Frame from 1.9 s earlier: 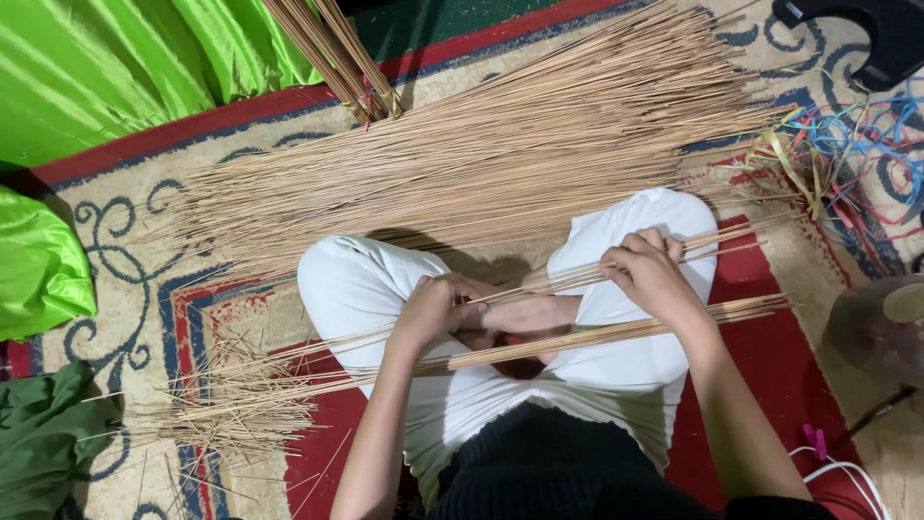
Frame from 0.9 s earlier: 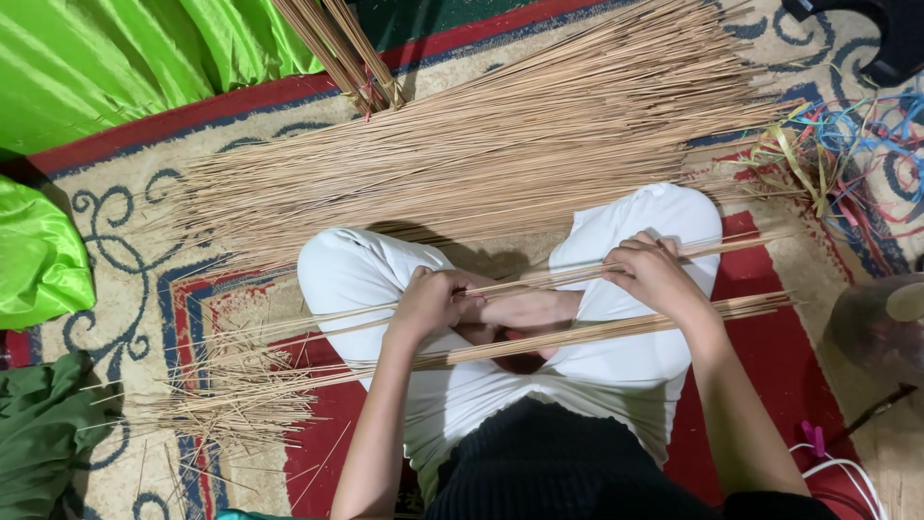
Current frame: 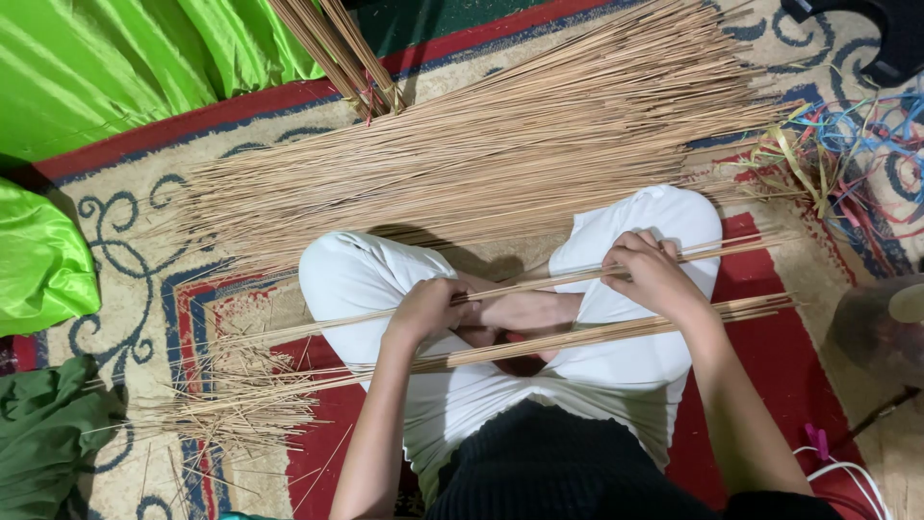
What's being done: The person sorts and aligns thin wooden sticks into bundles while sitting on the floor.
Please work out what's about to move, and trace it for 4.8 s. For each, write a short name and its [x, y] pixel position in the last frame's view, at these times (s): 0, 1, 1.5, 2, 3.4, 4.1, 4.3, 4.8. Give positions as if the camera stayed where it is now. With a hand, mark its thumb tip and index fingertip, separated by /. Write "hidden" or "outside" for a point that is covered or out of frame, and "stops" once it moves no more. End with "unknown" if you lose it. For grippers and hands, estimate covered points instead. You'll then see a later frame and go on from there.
small loose bunch of thin sticks: [505, 290] [477, 299] stops
single long thin wooden stick: hidden hidden [517, 187] [547, 165] [488, 231] [319, 278] [320, 276] [313, 270]
left hand: [475, 309]/[473, 300] [473, 213]/[472, 202] [479, 196]/[476, 200] [454, 172]/[463, 180] [416, 237]/[430, 226] [448, 247]/[460, 242] [444, 250]/[444, 241] [436, 250]/[435, 238]
right hand: [607, 284]/[607, 273] [572, 175]/[564, 178] [570, 169]/[560, 174] [583, 164]/[574, 163] [639, 205]/[625, 202] [563, 224]/[547, 223] [556, 219]/[539, 218] [603, 217]/[572, 212]

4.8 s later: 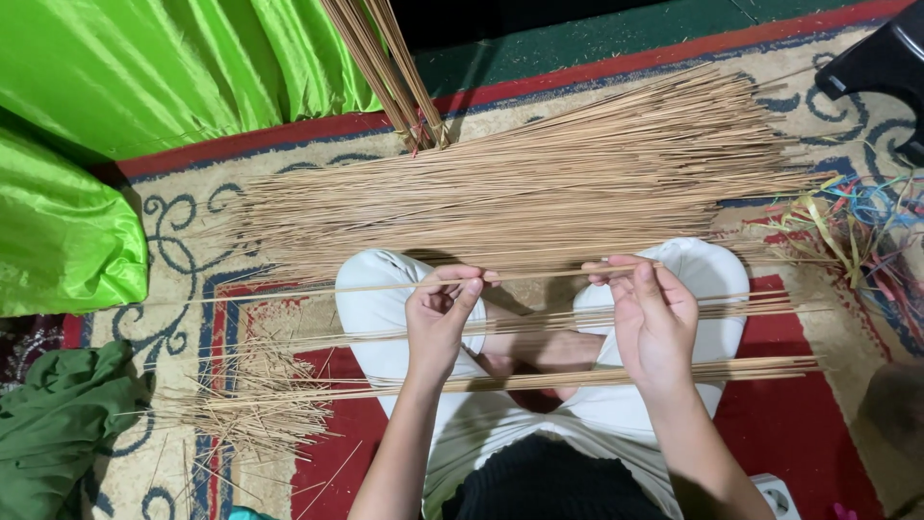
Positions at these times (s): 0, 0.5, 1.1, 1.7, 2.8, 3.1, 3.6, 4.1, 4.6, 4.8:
single long thin wooden stick: [368, 287] [359, 298] [432, 271] [598, 265] [626, 269] [632, 276] [636, 266] [640, 274] stops
left hand: [481, 282]/[481, 271] [488, 285]/[488, 276] [433, 261]/[444, 250] [405, 257]/[430, 248] [443, 263]/[467, 256] [460, 268]/[481, 261] [443, 262]/[460, 253] [466, 270]/[487, 261] [476, 276]/[497, 268] [457, 269]/[478, 264]
right hand: [642, 268]/[612, 260] [639, 271]/[618, 265] [658, 259]/[643, 259] [715, 255]/[692, 263] [684, 265]/[678, 268] [657, 270]/[652, 272] [678, 265]/[681, 268] [671, 270]/[674, 270] [663, 278]/[658, 278] [670, 276]/[666, 277]

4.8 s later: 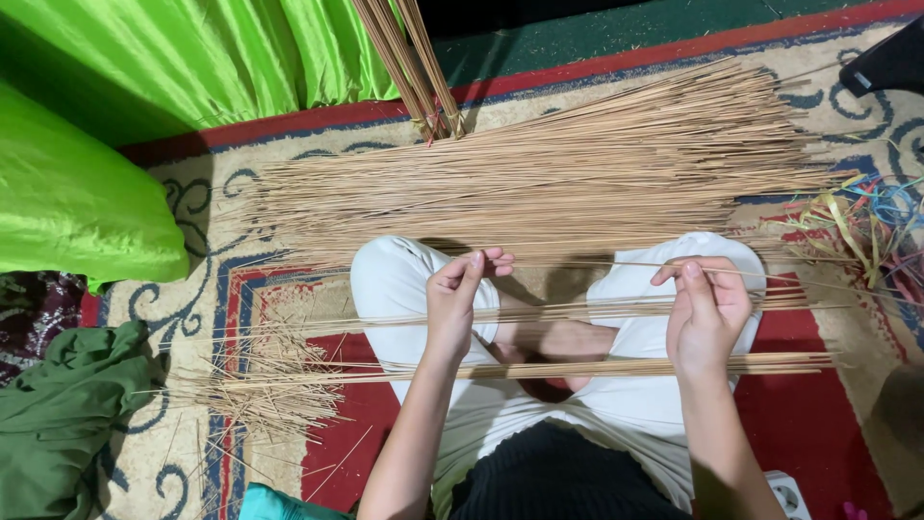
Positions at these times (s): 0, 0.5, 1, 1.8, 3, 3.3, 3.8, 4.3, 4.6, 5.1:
single long thin wooden stick: [664, 266] [668, 266] [674, 275] [664, 276] [653, 265] [646, 276] [617, 264] [580, 273] [487, 253] [460, 270]
left hand: [478, 253]/[498, 249] [480, 253]/[498, 265] [516, 269]/[530, 278] [520, 267]/[540, 278] [430, 253]/[455, 252] [533, 272]/[546, 278] [451, 251]/[469, 252] [528, 267]/[549, 276] [452, 248]/[479, 243] [506, 263]/[541, 274]
right hand: [692, 264]/[687, 266] [683, 259]/[677, 263] [662, 270]/[653, 275] [656, 273]/[646, 277] [682, 264]/[693, 253] [655, 271]/[666, 266] [689, 267]/[695, 258] [634, 275]/[643, 272] [693, 265]/[699, 261] [653, 274]/[660, 274]

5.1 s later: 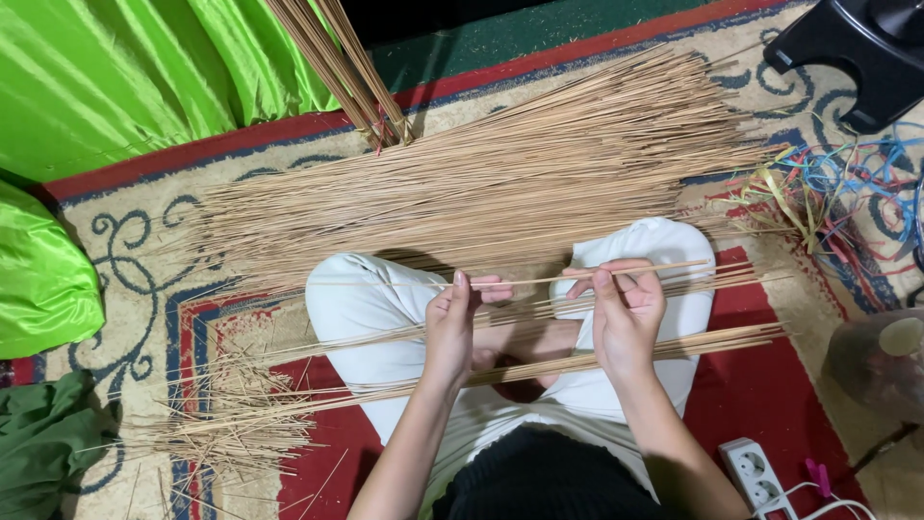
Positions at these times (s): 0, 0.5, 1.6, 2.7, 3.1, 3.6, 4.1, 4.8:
single long thin wooden stick: [411, 285] [396, 284] [370, 301] [361, 312] [364, 306] [360, 298] [360, 300] [391, 293]
left hand: [458, 272]/[495, 279] [440, 271]/[473, 279] [493, 288]/[498, 281] [482, 289]/[488, 283] [481, 288]/[487, 283] [484, 285]/[491, 279] [484, 287]/[491, 278] [476, 280]/[487, 274]
right hand: [601, 270]/[608, 269] [638, 263]/[633, 263] [639, 271]/[615, 266] [603, 284]/[602, 281] [624, 274]/[613, 260] [632, 269]/[617, 270] [620, 272]/[601, 263] [638, 273]/[624, 271]

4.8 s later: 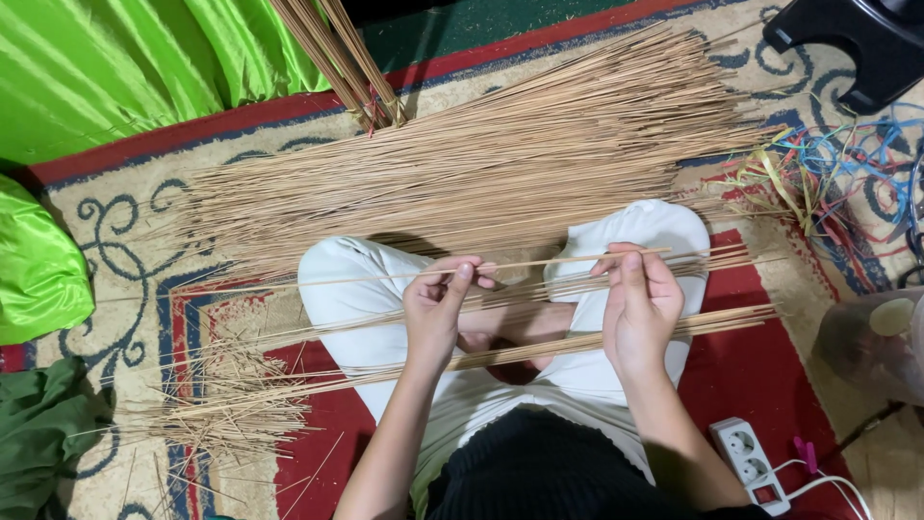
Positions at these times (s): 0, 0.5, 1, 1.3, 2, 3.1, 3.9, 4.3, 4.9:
single long thin wooden stick: [383, 277] [454, 256] [558, 263] [606, 252] [610, 254] [595, 251] [593, 268] [592, 264] [584, 254]
left hand: [469, 264]/[480, 258] [424, 251]/[448, 247] [461, 262]/[486, 267] [402, 251]/[430, 243] [421, 258]/[452, 246] [422, 258]/[454, 258] [450, 267]/[480, 279] [478, 272]/[500, 281] [481, 260]/[501, 271]
right hand: [633, 256]/[619, 254] [682, 249]/[664, 250] [630, 253]/[616, 259] [713, 250]/[696, 248] [696, 245]/[680, 251] [669, 244]/[663, 246] [623, 254]/[616, 260] [592, 255]/[584, 262] [578, 247]/[570, 253]

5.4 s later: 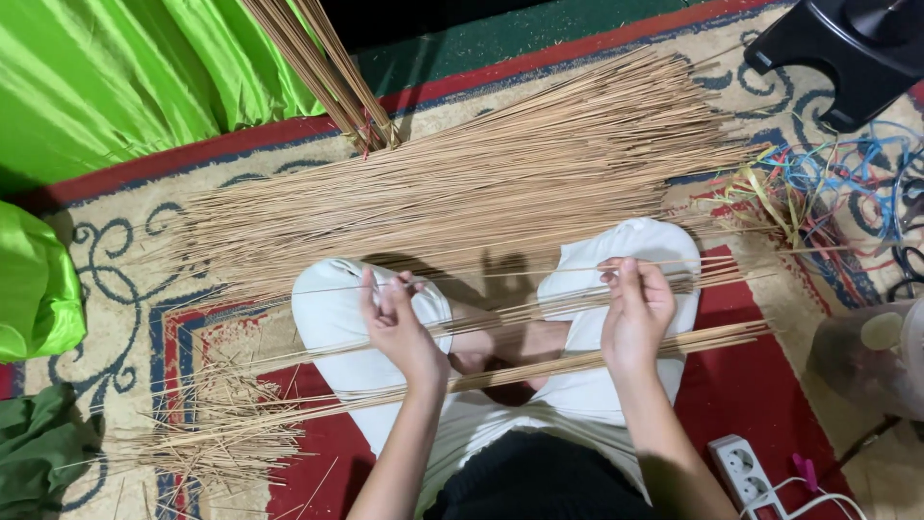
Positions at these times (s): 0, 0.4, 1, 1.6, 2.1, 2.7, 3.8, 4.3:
single long thin wooden stick: [541, 273] [528, 267] [510, 272] [503, 305] hidden hidden hidden hidden
left hand: [394, 280]/[367, 270] [351, 288]/[293, 302] [430, 291]/[428, 286] [495, 317]/[493, 312] [505, 317]/[505, 315] [465, 306]/[465, 307] [484, 325]/[480, 316] [480, 326]/[469, 320]
right hand: [628, 262]/[621, 271] [663, 251]/[666, 250] [631, 254]/[633, 248] [616, 291]/[613, 286] [599, 298]/[596, 296] [566, 284]/[562, 282] [591, 305]/[591, 301] [589, 303]/[590, 294]

